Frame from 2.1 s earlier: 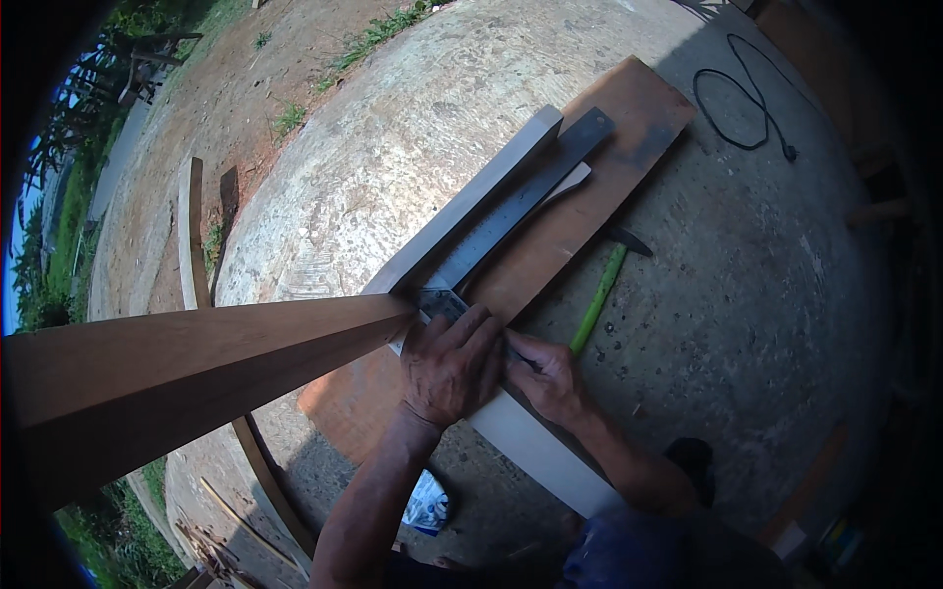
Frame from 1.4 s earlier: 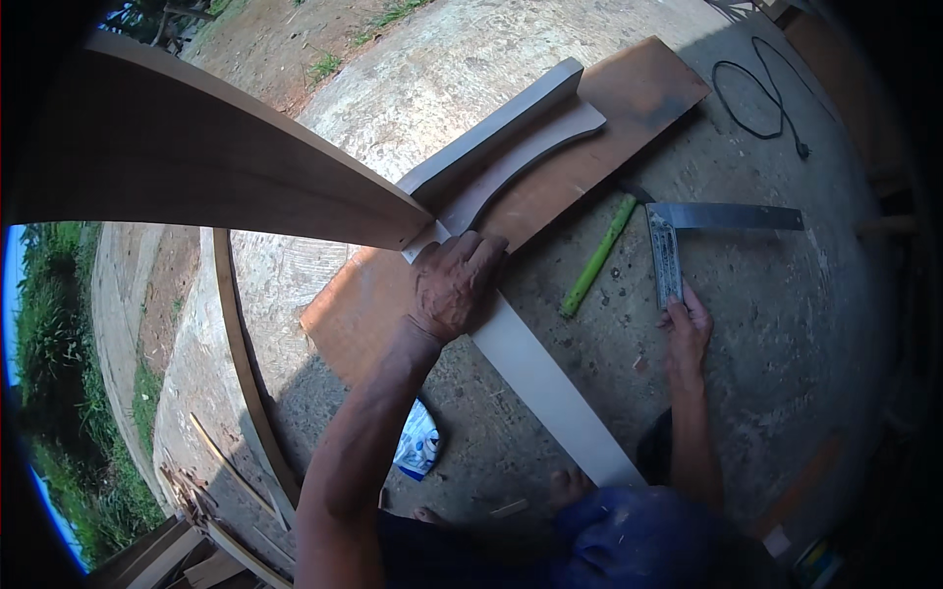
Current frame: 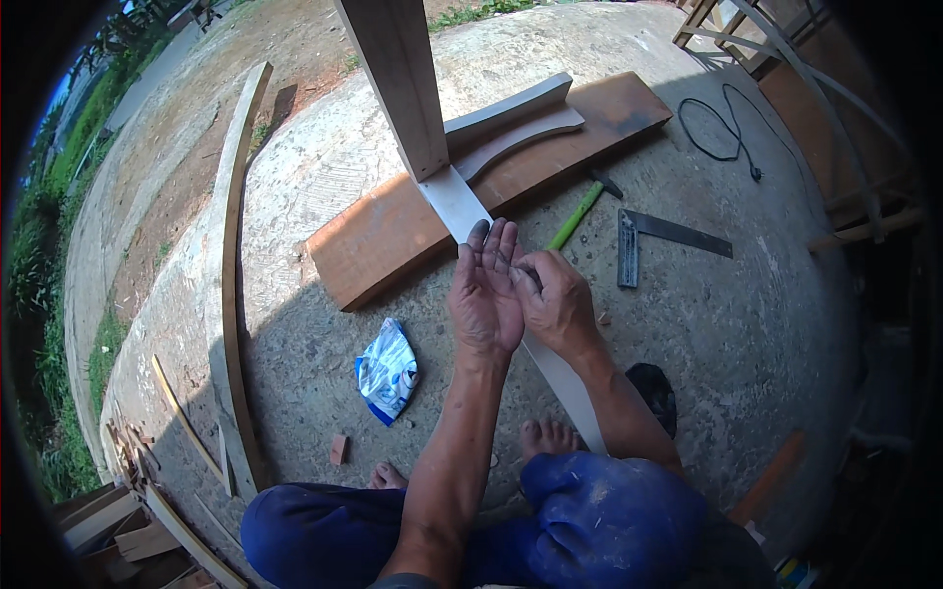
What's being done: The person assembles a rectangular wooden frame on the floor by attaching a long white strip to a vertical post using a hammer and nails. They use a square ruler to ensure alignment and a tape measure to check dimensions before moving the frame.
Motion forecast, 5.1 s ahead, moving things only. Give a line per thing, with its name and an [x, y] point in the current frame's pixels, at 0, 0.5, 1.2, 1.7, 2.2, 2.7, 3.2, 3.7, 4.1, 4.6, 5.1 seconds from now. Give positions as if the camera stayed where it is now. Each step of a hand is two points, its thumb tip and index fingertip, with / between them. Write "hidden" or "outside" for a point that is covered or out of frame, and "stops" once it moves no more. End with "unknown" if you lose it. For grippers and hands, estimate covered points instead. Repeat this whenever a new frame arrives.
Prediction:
green-handled hammer: [581, 212] [581, 212] [581, 212] [585, 211] [596, 211] [493, 171] [482, 166] [478, 166] [490, 153] [488, 164] [468, 172]
small nails: [508, 265] [511, 227] hidden hidden hidden hidden hidden hidden hidden hidden hidden
left hand: [458, 246]/[483, 226] [497, 228]/[494, 224] [439, 168]/[439, 165] [440, 169]/[439, 168] [439, 169]/[436, 168] [442, 170]/[439, 166] [441, 172]/[441, 167] [442, 177]/[433, 168] [454, 206]/[433, 221] stops
right hand: [517, 273]/[523, 264] [531, 237]/[535, 228] [550, 242]/[555, 224] [559, 252]/[564, 237] [581, 242]/[582, 235] [526, 249]/[520, 196] [522, 245]/[509, 194] [522, 245]/[507, 195] [528, 241]/[521, 187] [522, 246]/[513, 196] [515, 244]/[509, 194]

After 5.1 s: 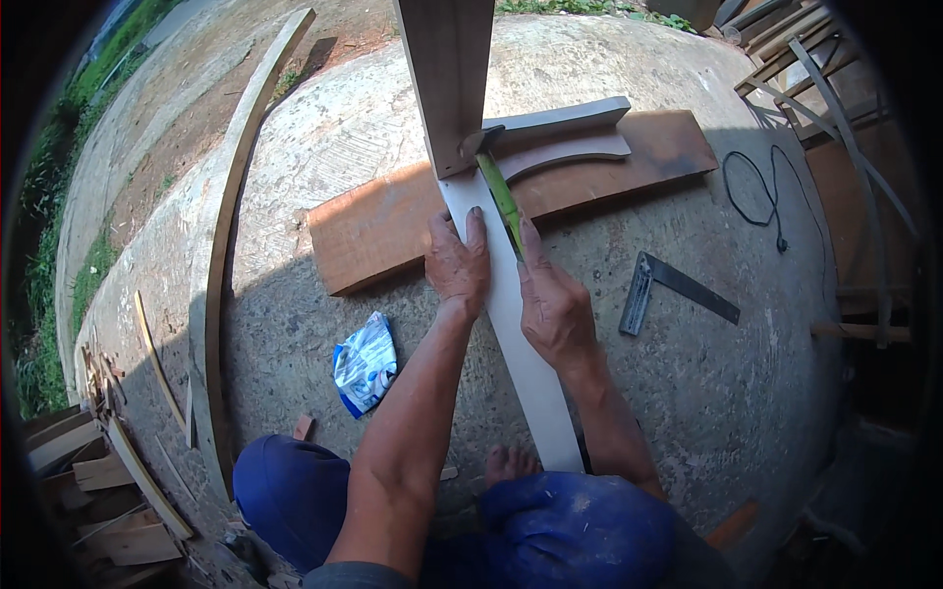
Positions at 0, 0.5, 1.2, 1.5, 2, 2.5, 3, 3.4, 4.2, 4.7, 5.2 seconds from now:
green-handled hammer: [500, 190] [527, 184] [494, 193] [522, 216] [529, 216] [557, 218] [550, 218] [549, 218] [555, 218] [545, 217] [488, 207]
left hand: [475, 207]/[451, 213] [476, 210]/[457, 218] [473, 213]/[448, 217] [444, 253]/[441, 244] [482, 270]/[480, 248] [483, 247]/[489, 240] [445, 185]/[446, 176] [450, 185]/[446, 176] [459, 185]/[456, 173] [453, 185]/[450, 173] [453, 191]/[456, 176]
right hand: [529, 273]/[538, 221] [537, 268]/[546, 216] [513, 270]/[515, 226] [501, 293]/[501, 269] [504, 283]/[507, 279] [524, 278]/[526, 265] [517, 282]/[528, 257] [518, 284]/[537, 252] [521, 284]/[541, 251] [517, 285]/[541, 249] [511, 293]/[516, 243]

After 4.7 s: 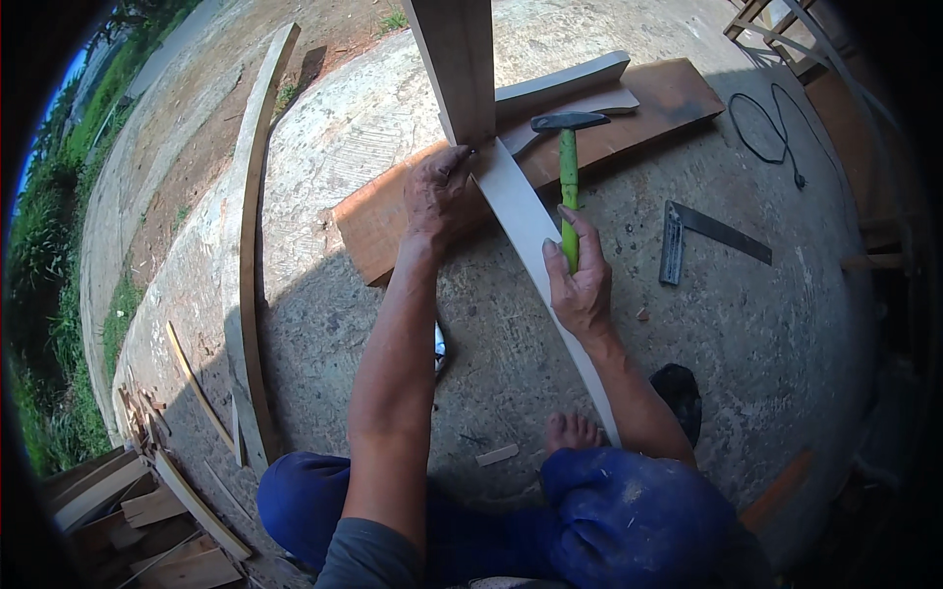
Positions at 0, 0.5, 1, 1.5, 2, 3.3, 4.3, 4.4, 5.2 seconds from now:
green-handled hammer: [569, 175] [512, 174] [515, 178] [520, 174] [520, 165] [614, 204] [652, 329] stops
left hand: [473, 160]/[467, 149] [473, 165]/[473, 151] [476, 167]/[474, 154] [522, 200]/[458, 183] [518, 207]/[468, 184] [511, 199]/[469, 180] [497, 195]/[464, 177] [501, 197]/[467, 177] [520, 204]/[474, 183]
right hand: [554, 245]/[571, 206] [548, 254]/[546, 203] [551, 251]/[547, 200] [558, 253]/[555, 203] [551, 243]/[552, 187] [622, 262]/[630, 222] [673, 417]/[668, 410] [671, 420]/[666, 412] [675, 424]/[672, 421]

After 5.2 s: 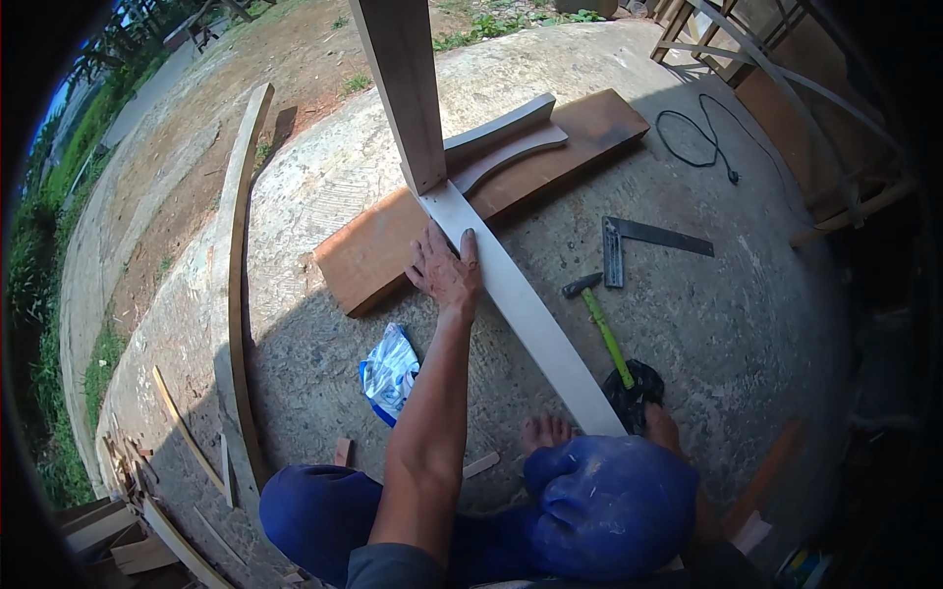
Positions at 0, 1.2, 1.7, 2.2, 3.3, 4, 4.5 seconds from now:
green-handled hammer: [603, 327] [603, 327] [603, 327] [603, 327] [603, 327] [552, 257] [475, 190]
left hand: [472, 236]/[432, 223] [494, 248]/[472, 216] [502, 251]/[482, 218] [523, 250]/[514, 219] [431, 190]/[433, 189] [434, 194]/[433, 184] [437, 198]/[436, 187]
right hand: [647, 418]/[644, 416] [638, 426]/[632, 425] [642, 418]/[641, 407] [665, 384]/[660, 379] [596, 310]/[604, 285] [555, 285]/[559, 251] [508, 252]/[498, 202]

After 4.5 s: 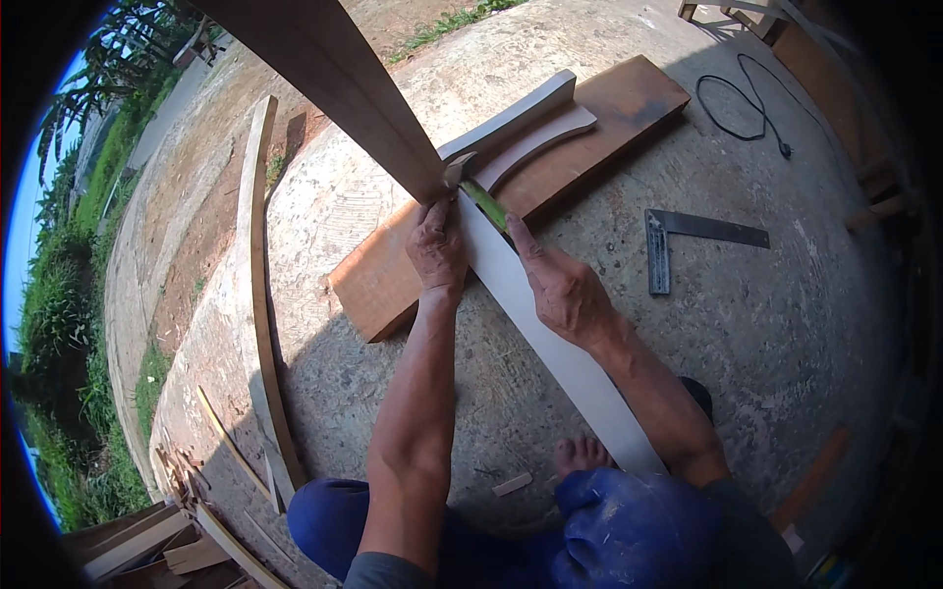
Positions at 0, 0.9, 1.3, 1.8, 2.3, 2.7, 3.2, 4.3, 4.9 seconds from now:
green-handled hammer: [488, 206] [488, 211] [481, 214] [466, 204] [468, 210] [538, 264] [523, 280] [678, 417] [651, 338]
long metal nail punch: hidden hidden hidden hidden hidden hidden [476, 477] hidden [471, 278]
left hand: [454, 209]/[451, 196] [468, 231]/[438, 216] [475, 238]/[443, 221] [475, 232]/[442, 213] [480, 234]/[433, 225] [436, 232]/[406, 225] [382, 367]/[381, 349] [537, 513]/[555, 508] [469, 295]/[470, 282]
right hand: [536, 271]/[518, 216] [533, 273]/[516, 220] [533, 275]/[527, 225] [525, 250]/[507, 198] [528, 257]/[510, 203] [547, 305]/[554, 254] [537, 329]/[543, 275] [641, 454]/[677, 425] [653, 413]/[674, 352]

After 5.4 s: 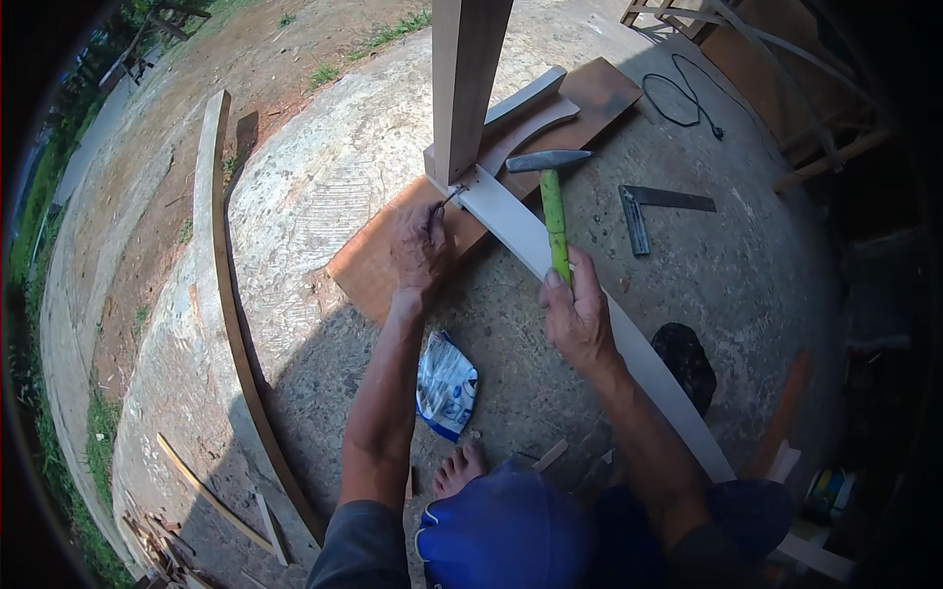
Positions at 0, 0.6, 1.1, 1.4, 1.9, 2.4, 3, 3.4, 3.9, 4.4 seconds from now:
green-handled hammer: [554, 218] [497, 207] [481, 206] [538, 198] [515, 202] [504, 194] [533, 197] [523, 202] [563, 169] [541, 191]
left hand: [437, 212]/[435, 205] [441, 214]/[440, 214] [443, 215]/[442, 214] [443, 216]/[442, 212] [438, 210]/[436, 206] [448, 213]/[445, 209] [449, 204]/[445, 200] [456, 206]/[449, 201] [457, 206]/[453, 204] [446, 197]/[444, 193]
right hand: [551, 282]/[558, 243] [511, 267]/[520, 215] [503, 268]/[505, 220] [516, 259]/[534, 208] [517, 263]/[532, 212] [518, 263]/[529, 208] [533, 255]/[553, 205] [527, 258]/[542, 209] [534, 243]/[557, 184] [535, 236]/[560, 191]

